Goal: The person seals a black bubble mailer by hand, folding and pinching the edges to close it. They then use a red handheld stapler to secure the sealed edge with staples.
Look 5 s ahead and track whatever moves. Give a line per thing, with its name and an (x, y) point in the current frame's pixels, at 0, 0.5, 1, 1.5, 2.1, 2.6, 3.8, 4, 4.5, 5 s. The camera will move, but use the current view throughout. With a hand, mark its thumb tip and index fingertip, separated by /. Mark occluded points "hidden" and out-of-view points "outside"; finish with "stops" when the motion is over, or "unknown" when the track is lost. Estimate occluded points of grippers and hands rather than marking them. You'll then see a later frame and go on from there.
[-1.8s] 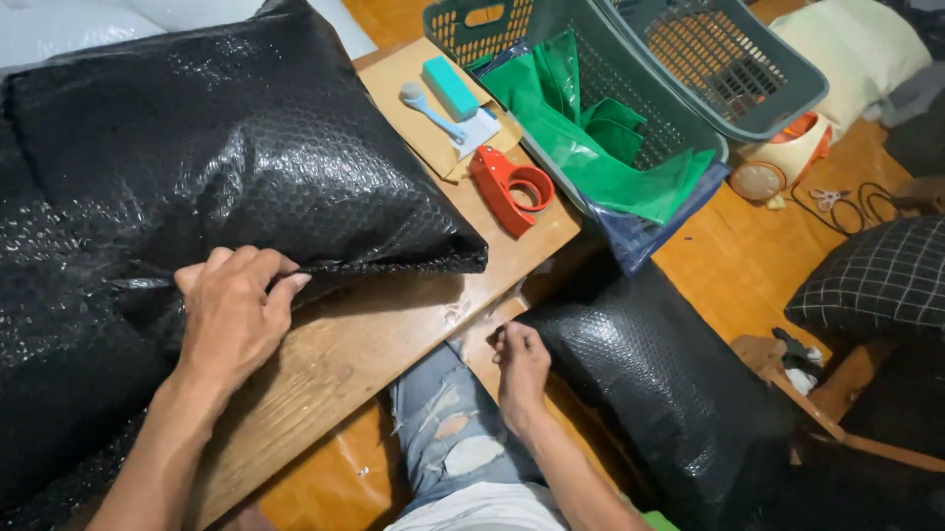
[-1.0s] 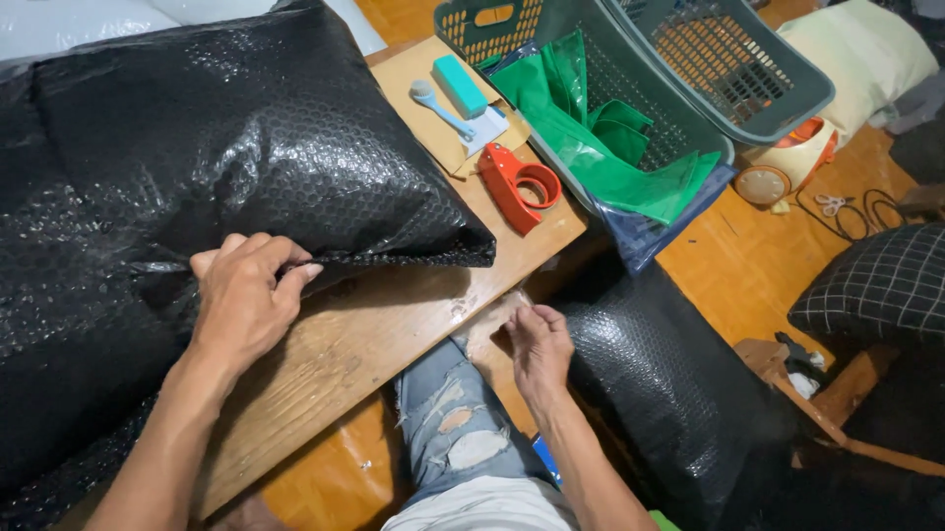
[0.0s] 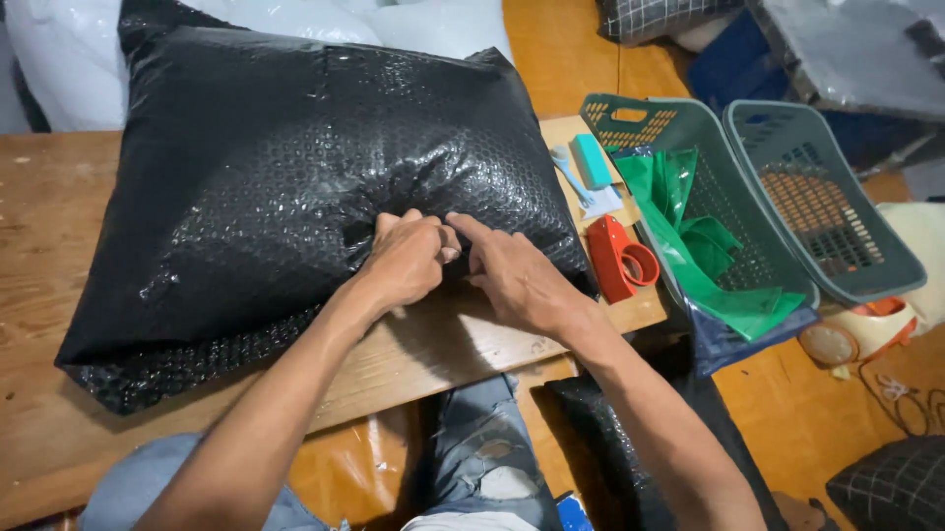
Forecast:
black bubble mailer package: (317, 195) (311, 194) (315, 192) (327, 191) (342, 188) (353, 191) (359, 191) stops
piece of clear tape: (459, 246) (442, 233) hidden hidden (475, 248) hidden hidden hidden hidden hidden
left hand: (446, 252)/(445, 263) (434, 260)/(438, 268) (428, 260)/(436, 268) (446, 260)/(449, 262) (458, 262)/(456, 259) (463, 269)/(458, 261) (461, 256)/(442, 242) (463, 247)/(441, 241) (462, 228)/(437, 239) (469, 230)/(449, 237)
right hand: (476, 277)/(453, 214) (462, 258)/(433, 201) (466, 245)/(433, 196) (459, 255)/(437, 201) (474, 264)/(501, 212) (481, 253)/(495, 229) (473, 238)/(517, 208) (476, 229)/(514, 210) (474, 236)/(512, 212) (462, 272)/(508, 213)

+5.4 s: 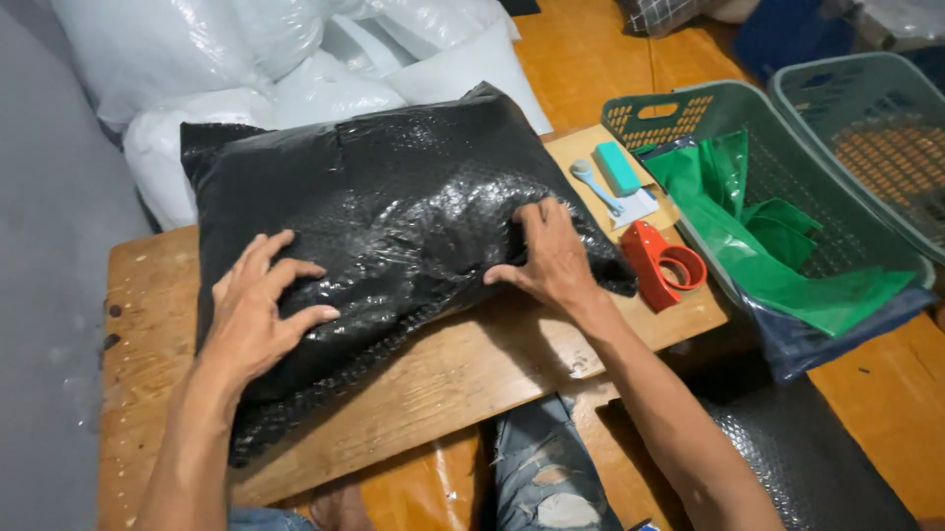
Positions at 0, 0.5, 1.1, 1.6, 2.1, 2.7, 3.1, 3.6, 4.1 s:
black bubble mailer package: (387, 239) (376, 234) (363, 235) (369, 233) (369, 230) (355, 233) (361, 230) (365, 227) (366, 235)
left hand: (335, 310)/(321, 272) (353, 347)/(326, 279) (366, 343)/(366, 350) (367, 338)/(369, 350) (360, 355)/(364, 358) (333, 340)/(326, 380) (319, 340)/(321, 351) (327, 336)/(329, 333) (341, 328)/(335, 317)
right hand: (486, 281)/(518, 220) (375, 363)/(377, 361) (384, 376)/(386, 379) (384, 373)/(388, 379) (377, 375)/(381, 378) (340, 347)/(349, 336) (338, 329)/(356, 328) (350, 321)/(360, 315) (353, 321)/(360, 312)

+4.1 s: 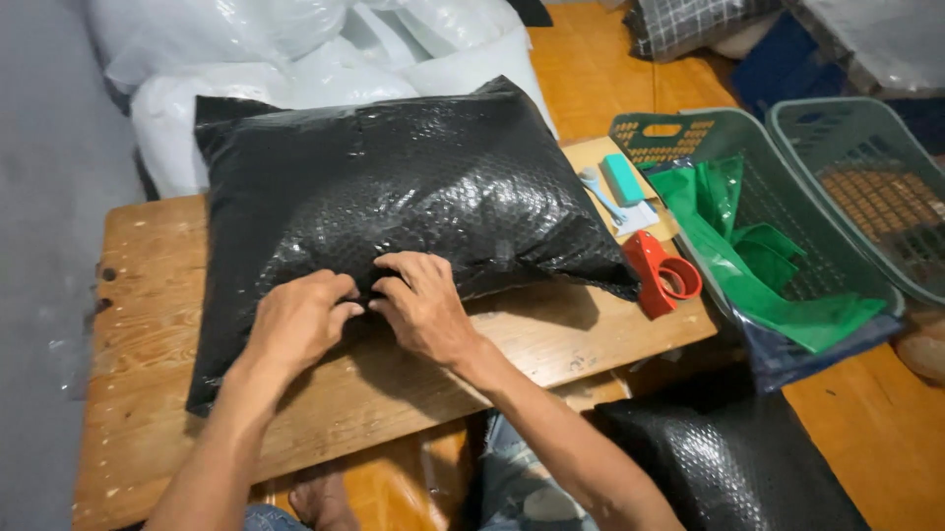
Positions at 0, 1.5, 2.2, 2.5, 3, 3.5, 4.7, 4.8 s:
black bubble mailer package: (391, 218) (380, 212) (368, 215) (359, 222) (354, 221) (359, 218) (380, 211) (382, 210)
piece of clear tape: hidden (613, 375) (368, 299) (330, 273) hidden hidden hidden hidden
left hand: (356, 308)/(350, 298) (345, 305)/(345, 307) (344, 299)/(347, 303) (332, 305)/(345, 311) (320, 305)/(336, 308) (333, 311)/(342, 306) (354, 302)/(347, 292) (353, 298)/(347, 292)
right hand: (373, 301)/(382, 292) (619, 374)/(639, 368) (382, 306)/(354, 260) (361, 297)/(314, 250) (356, 294)/(309, 247) (359, 294)/(307, 253) (362, 290)/(376, 290) (363, 287)/(378, 288)

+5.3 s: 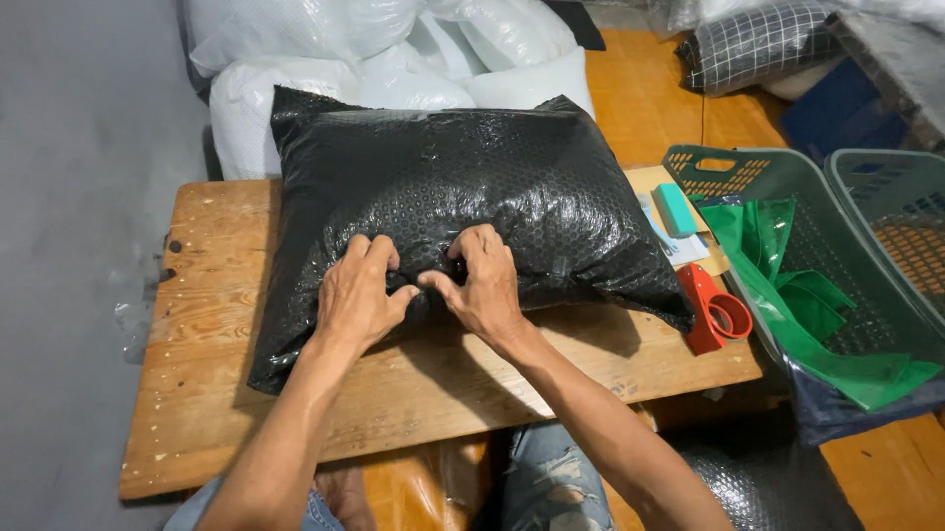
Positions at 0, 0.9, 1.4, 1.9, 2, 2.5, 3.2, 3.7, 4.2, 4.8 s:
black bubble mailer package: (452, 215) (451, 217) (452, 217) (454, 215) (453, 216) (456, 219) (468, 226) (462, 225) (454, 216) (455, 221)
left hand: (411, 294)/(391, 267) (411, 280)/(386, 269) (412, 280)/(385, 270) (414, 280)/(386, 269) (414, 281)/(386, 268) (409, 292)/(386, 270) (375, 249)/(308, 218) (383, 261)/(312, 234) (388, 273)/(320, 249) (391, 404)/(329, 346)
right hand: (422, 280)/(454, 259) (418, 286)/(447, 256) (436, 284)/(446, 258) (434, 275)/(446, 257) (431, 276)/(446, 256) (455, 280)/(451, 259) (479, 312)/(500, 274) (481, 300)/(493, 265) (481, 299)/(491, 259) (431, 422)/(431, 400)

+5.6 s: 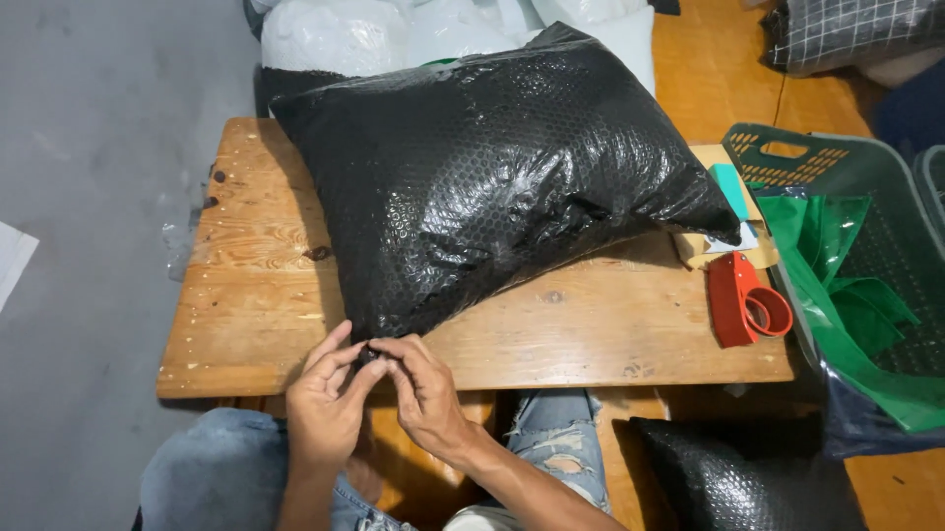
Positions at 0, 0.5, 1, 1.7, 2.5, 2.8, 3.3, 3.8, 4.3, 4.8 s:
black bubble mailer package: (484, 177) (457, 175) (447, 181) (453, 179) (468, 174) (447, 178) (459, 181) (459, 181) (467, 180) (454, 183)
piece of clear tape: hidden hidden (739, 392) (748, 380) (372, 341) (379, 354) (389, 361) (392, 364) (406, 337) (361, 365)
left hand: (376, 365)/(369, 347) (340, 372)/(334, 361) (304, 306)/(304, 308) unknown
right hand: (393, 362)/(374, 344) (480, 412)/(478, 406) (733, 415)/(721, 412) (759, 387)/(777, 401) (380, 343)/(378, 286) (385, 343)/(388, 286) (397, 355)/(406, 299) (403, 351)/(421, 303) (416, 330)/(436, 289) (375, 357)/(368, 306)

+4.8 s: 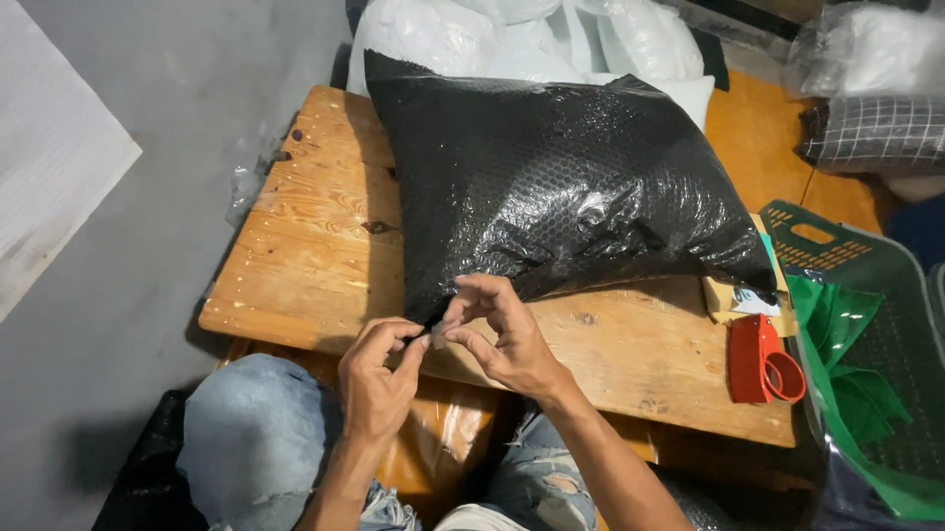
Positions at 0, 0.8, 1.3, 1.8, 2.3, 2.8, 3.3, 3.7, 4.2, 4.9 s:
piece of clear tape: (439, 335) (415, 324) (414, 323) (412, 313) (408, 314) (406, 310) (402, 309) (403, 308) hidden hidden
left hand: (423, 339)/(420, 332) (414, 335)/(398, 326) (421, 335)/(396, 324) (417, 333)/(396, 329) (417, 333)/(384, 326) (407, 330)/(381, 324) (402, 334)/(406, 327) (401, 332)/(407, 320) (400, 337)/(409, 308) (396, 324)/(399, 319)
right hand: (449, 331)/(456, 282) (426, 325)/(424, 281) (429, 317)/(430, 280) (423, 318)/(420, 270) (419, 315)/(421, 282) (414, 316)/(422, 286) (417, 323)/(423, 313) (428, 331)/(443, 343) (412, 317)/(437, 333) (415, 319)/(429, 338)

